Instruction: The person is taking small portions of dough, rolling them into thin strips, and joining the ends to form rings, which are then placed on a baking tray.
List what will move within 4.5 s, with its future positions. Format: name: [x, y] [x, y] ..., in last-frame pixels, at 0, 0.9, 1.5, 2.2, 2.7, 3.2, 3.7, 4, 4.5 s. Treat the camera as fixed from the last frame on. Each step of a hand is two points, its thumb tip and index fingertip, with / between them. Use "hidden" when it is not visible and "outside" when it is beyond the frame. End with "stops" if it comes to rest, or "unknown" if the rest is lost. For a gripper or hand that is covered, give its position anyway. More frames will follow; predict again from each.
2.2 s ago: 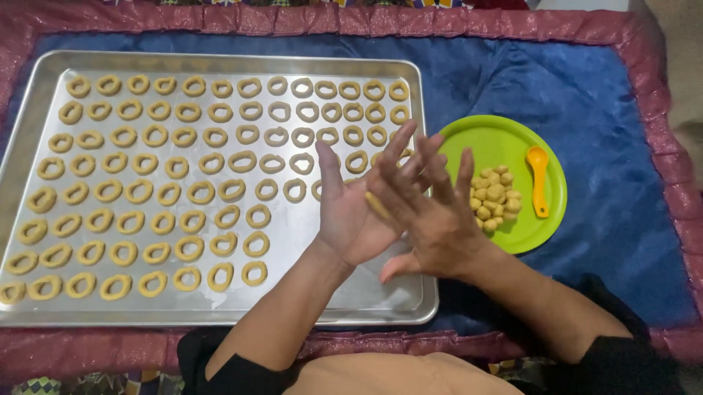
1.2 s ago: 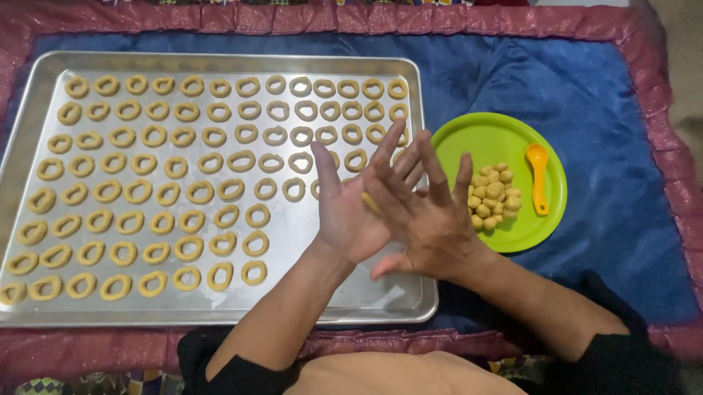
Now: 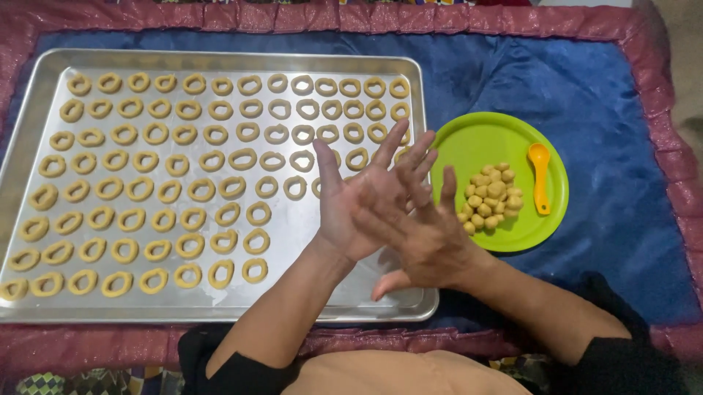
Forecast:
small yellow dough piece: hidden [357, 201] hidden hidden [412, 185] [402, 151] [416, 163] [418, 170] [411, 170]
left hand: [316, 140]/[407, 121] [312, 140]/[403, 119] [319, 138]/[410, 119] [317, 137]/[406, 119] [372, 149]/[428, 146] [403, 155]/[404, 145] [404, 158]/[396, 140] [409, 170]/[406, 153] [405, 175]/[406, 156]
right hand: [371, 300]/[352, 211] [361, 283]/[353, 189] [370, 302]/[352, 206] [362, 287]/[352, 192] [410, 188]/[409, 177] [397, 191]/[398, 156] [440, 156]/[432, 144] [429, 156]/[434, 142] [413, 166]/[415, 157]

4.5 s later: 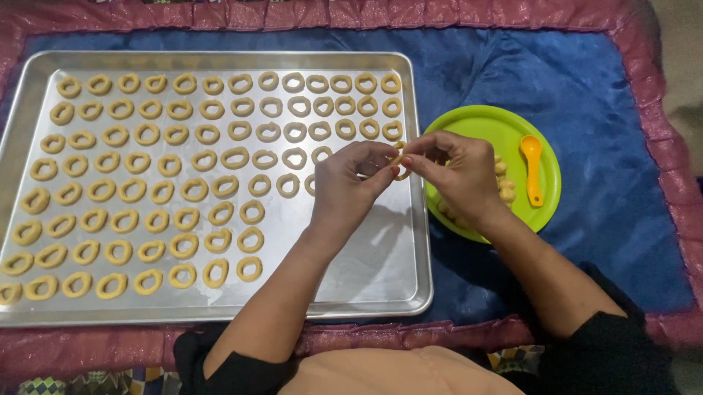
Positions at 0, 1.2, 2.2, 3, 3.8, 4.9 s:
small yellow dough piece: [400, 163] [394, 179] [394, 179] [394, 179] [394, 179] hidden
left hand: [395, 168]/[394, 149] [377, 164]/[389, 143] [266, 138]/[339, 92] [280, 141]/[358, 97] [276, 134]/[357, 99] [284, 131]/[387, 105]
right hand: [402, 159]/[404, 150] [445, 205]/[447, 200] [333, 295]/[327, 201] [339, 265]/[344, 162] [336, 296]/[322, 206] [369, 237]/[368, 131]

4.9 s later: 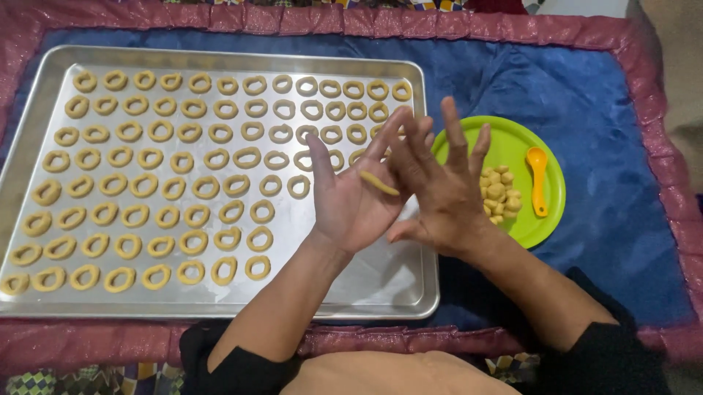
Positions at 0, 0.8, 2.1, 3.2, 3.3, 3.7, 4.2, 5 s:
small yellow dough piece: [379, 183] [367, 190] [376, 194] [357, 195] [355, 195] [383, 201] [419, 164] [402, 150]
left hand: [309, 133]/[408, 111] [305, 133]/[406, 111] [311, 133]/[409, 113] [314, 131]/[405, 113] [318, 131]/[408, 117] [322, 133]/[419, 117] [414, 165]/[420, 154] [377, 138]/[371, 127]
right hand: [387, 240]/[389, 136] [375, 269]/[362, 171] [387, 254]/[374, 156] [365, 284]/[348, 194] [366, 281]/[354, 183] [428, 226]/[389, 145] [421, 161]/[411, 146] [426, 170]/[418, 139]

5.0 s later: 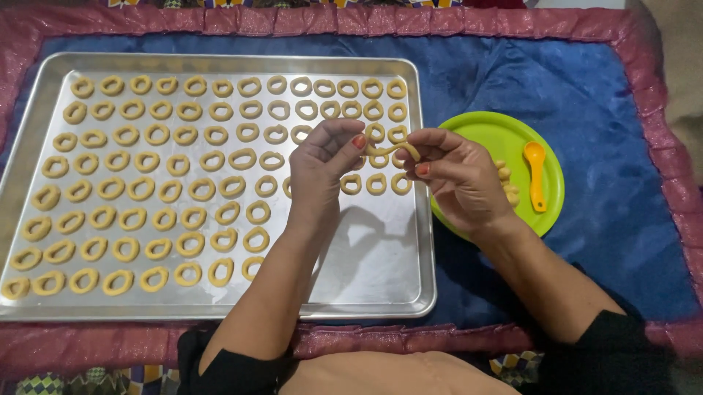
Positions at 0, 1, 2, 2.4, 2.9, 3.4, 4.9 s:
small yellow dough piece: [392, 148] [391, 156] [373, 168] [292, 208] [285, 216] hidden [287, 213]
left hand: [366, 136]/[360, 125] [369, 139]/[366, 129] [371, 160]/[375, 149] [286, 209]/[285, 191] [276, 212]/[275, 198] [356, 176]/[349, 152] [366, 149]/[427, 138]
right hand: [417, 168]/[408, 137] [417, 157]/[411, 142] [373, 158]/[376, 147] [298, 200]/[301, 192] [290, 206]/[289, 200] [434, 179]/[432, 180] [421, 205]/[406, 189]

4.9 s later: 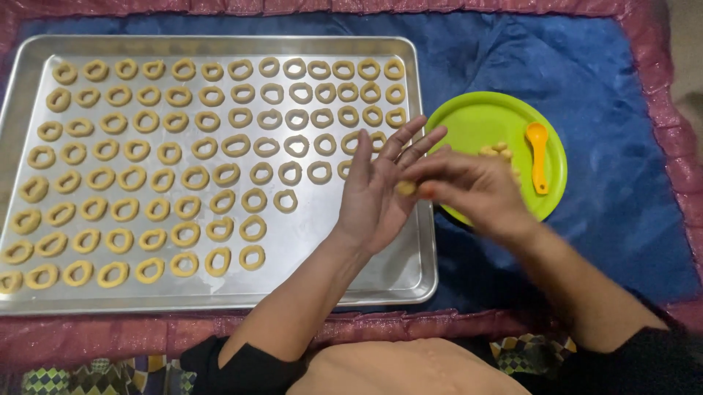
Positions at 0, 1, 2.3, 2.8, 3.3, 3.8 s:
small yellow dough piece: [406, 188] [368, 179] [382, 184] [381, 189] [379, 193] [378, 197]
left hand: [363, 132]/[425, 120] [293, 139]/[383, 94] [308, 131]/[409, 105] [298, 131]/[387, 98] [299, 127]/[393, 101] [305, 128]/[404, 104]
right hand: [419, 189]/[404, 173] [364, 251]/[367, 162] [383, 243]/[387, 130] [357, 299]/[344, 207] [364, 291]/[339, 204] [382, 263]/[371, 154]

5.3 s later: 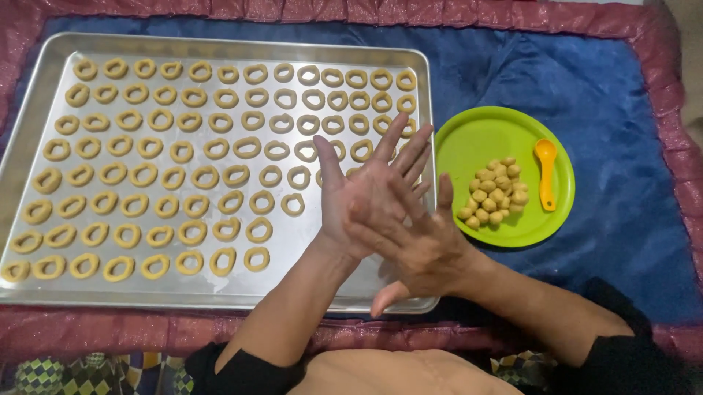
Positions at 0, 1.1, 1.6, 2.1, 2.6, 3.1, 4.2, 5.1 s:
small yellow dough piece: hidden hidden hidden hidden [398, 202] [426, 166] [416, 170] [335, 205]
left hand: [314, 134]/[407, 115] [319, 133]/[410, 114] [325, 135]/[412, 116] [318, 135]/[411, 114] [333, 139]/[431, 124] [419, 162]/[428, 167] [409, 160]/[407, 155] [328, 205]/[329, 190]
right hand: [372, 321]/[345, 223] [366, 296]/[348, 207] [364, 310]/[348, 221] [368, 291]/[356, 200] [413, 250]/[390, 163] [429, 166]/[427, 157] [427, 158]/[428, 139] [339, 197]/[340, 190]

